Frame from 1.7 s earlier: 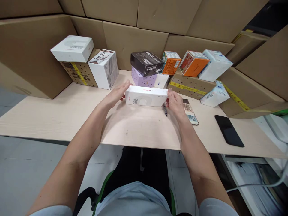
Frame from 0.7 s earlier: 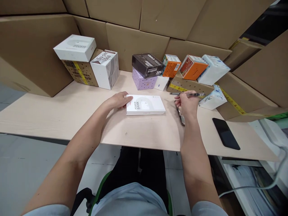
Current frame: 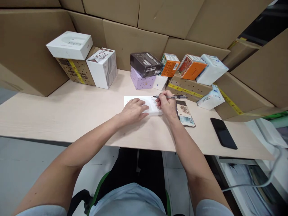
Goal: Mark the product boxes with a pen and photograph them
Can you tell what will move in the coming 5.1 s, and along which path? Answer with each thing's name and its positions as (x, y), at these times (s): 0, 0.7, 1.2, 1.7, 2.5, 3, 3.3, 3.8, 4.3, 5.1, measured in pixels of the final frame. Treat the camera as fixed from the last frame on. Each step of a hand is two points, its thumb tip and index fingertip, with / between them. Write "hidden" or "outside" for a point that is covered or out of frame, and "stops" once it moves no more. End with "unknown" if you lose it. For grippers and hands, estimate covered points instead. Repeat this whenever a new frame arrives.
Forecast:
flat white power bank box: (145, 103) (145, 103) (145, 103) (146, 106) (120, 87) (120, 80) stops
black pen: (170, 97) (165, 96) (166, 96) (175, 96) (164, 101) (164, 99) (166, 102) hidden hidden hidden
black box with 20% print: (146, 64) (146, 64) (146, 64) (146, 64) (146, 64) (146, 64) (147, 63) (152, 111) (150, 105) (149, 98)
left hand: (147, 114)/(148, 108) (148, 114)/(148, 108) (147, 114)/(148, 108) (139, 116)/(143, 104) (123, 100)/(119, 93) (146, 82)/(145, 64) (144, 78)/(147, 65) (136, 104)/(141, 97) (140, 93)/(142, 97) (138, 104)/(135, 88)
right hand: (160, 94)/(160, 97) (155, 96)/(156, 100) (156, 95)/(157, 99) (169, 97)/(170, 100) (165, 105)/(165, 104) (164, 98)/(165, 99) (168, 96)/(168, 98) (176, 88)/(164, 92) (165, 93)/(163, 91) (168, 94)/(162, 91)

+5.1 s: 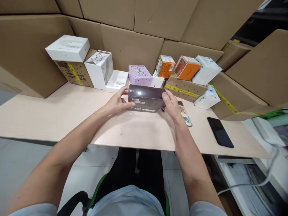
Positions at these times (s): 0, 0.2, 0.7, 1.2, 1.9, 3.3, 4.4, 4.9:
black pen: hidden (162, 109) hidden hidden (163, 104) (167, 93) hidden hidden
black box with 20% print: (146, 98) (145, 95) (145, 99) (144, 101) (146, 106) stops
smartphone in patterned case: (184, 113) (184, 113) (184, 113) (184, 113) (184, 113) (184, 113) (184, 113) (178, 112)
left hand: (135, 105)/(132, 89) (134, 104)/(130, 88) (132, 105)/(132, 90) (132, 97)/(131, 91) (133, 107)/(136, 98) (148, 119)/(150, 110) (147, 118)/(149, 110) (146, 117)/(148, 108)
right hand: (163, 93)/(158, 91) (159, 96)/(158, 90) (156, 101)/(156, 94) (155, 110)/(154, 100) (162, 103)/(164, 106) (156, 94)/(155, 98) (161, 103)/(164, 107) (171, 111)/(179, 110)

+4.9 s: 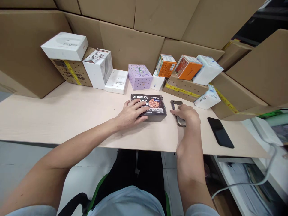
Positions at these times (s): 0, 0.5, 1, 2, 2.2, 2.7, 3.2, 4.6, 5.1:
black box with 20% print: (148, 107) (148, 107) (148, 107) (148, 107) (148, 107) (149, 105) (151, 107) (118, 74) (118, 74)
smartphone in patterned case: (180, 113) (183, 96) (158, 102) (156, 104) (157, 104) (183, 104) (180, 111) stops
purple dotted box: (140, 77) (140, 77) (140, 77) (140, 77) (140, 77) (140, 77) (140, 77) (142, 75) (144, 83)
left hand: (147, 117)/(149, 109) (147, 117)/(149, 109) (146, 115)/(144, 114) (145, 114)/(142, 116) (146, 114)/(144, 113) (139, 121)/(143, 95) (140, 121)/(144, 99) (156, 82)/(150, 72) (153, 92)/(148, 82)
right hand: (172, 111)/(180, 110) (187, 90)/(179, 90) (163, 94)/(147, 96) (160, 96)/(144, 97) (161, 95)/(144, 97) (178, 101)/(184, 98) (173, 109)/(180, 106) stops

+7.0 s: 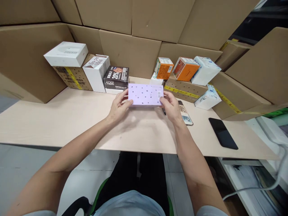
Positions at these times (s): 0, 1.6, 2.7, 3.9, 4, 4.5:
black pen: (164, 111) hidden (171, 91) (165, 100) (165, 102) (167, 112)
smartphone in patterned case: (185, 113) (185, 113) (185, 113) (185, 113) (185, 113) (179, 113)
purple dotted box: (146, 95) (148, 106) (149, 108) stops
left hand: (132, 101)/(131, 90) (134, 105)/(136, 104) (139, 108)/(143, 107) (145, 116)/(144, 106) (145, 116)/(144, 106) (142, 112)/(142, 102)
right hand: (159, 97)/(159, 93) (163, 105)/(164, 108) (161, 90)/(161, 95) (165, 105)/(166, 107) (165, 109)/(164, 110) (173, 108)/(180, 108)

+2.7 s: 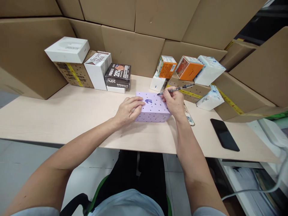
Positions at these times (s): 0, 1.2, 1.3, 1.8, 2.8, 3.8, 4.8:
black pen: (176, 89) (168, 99) (168, 100) (169, 108) stops
smartphone in patterned case: (189, 115) (189, 115) (189, 115) (181, 113) (168, 101) (167, 100) (181, 112)
left hand: (140, 106)/(145, 105) (146, 115)/(146, 105) (146, 115)/(146, 105) (144, 111)/(144, 101) (145, 110)/(145, 100) (145, 110)/(145, 100) (138, 114)/(143, 96)
right hand: (164, 89)/(163, 94) (166, 105)/(168, 107) (167, 108)/(166, 109) (174, 108)/(182, 108) (174, 92)/(156, 90) (172, 93)/(155, 91) (174, 110)/(180, 106)

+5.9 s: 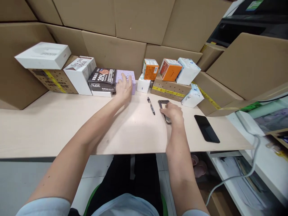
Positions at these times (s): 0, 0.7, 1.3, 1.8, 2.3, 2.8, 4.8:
black pen: (151, 106) (151, 106) (149, 105) (148, 106) (150, 102) (150, 106) (143, 105)
small orange box with colorful panels: (150, 69) (149, 68) (132, 109) (133, 109) (132, 109) (132, 109) (133, 105)
left hand: (131, 86)/(131, 76) (152, 69)/(146, 60) (127, 119)/(129, 98) (126, 119)/(128, 102) (120, 112)/(126, 101) (122, 103)/(120, 116) (129, 107)/(126, 94)
right hand: (162, 110)/(166, 107) (165, 95)/(166, 96) (149, 107)/(152, 106) (152, 107)/(152, 105) (153, 99)/(153, 98) (149, 101)/(148, 103) (138, 105)/(138, 100)

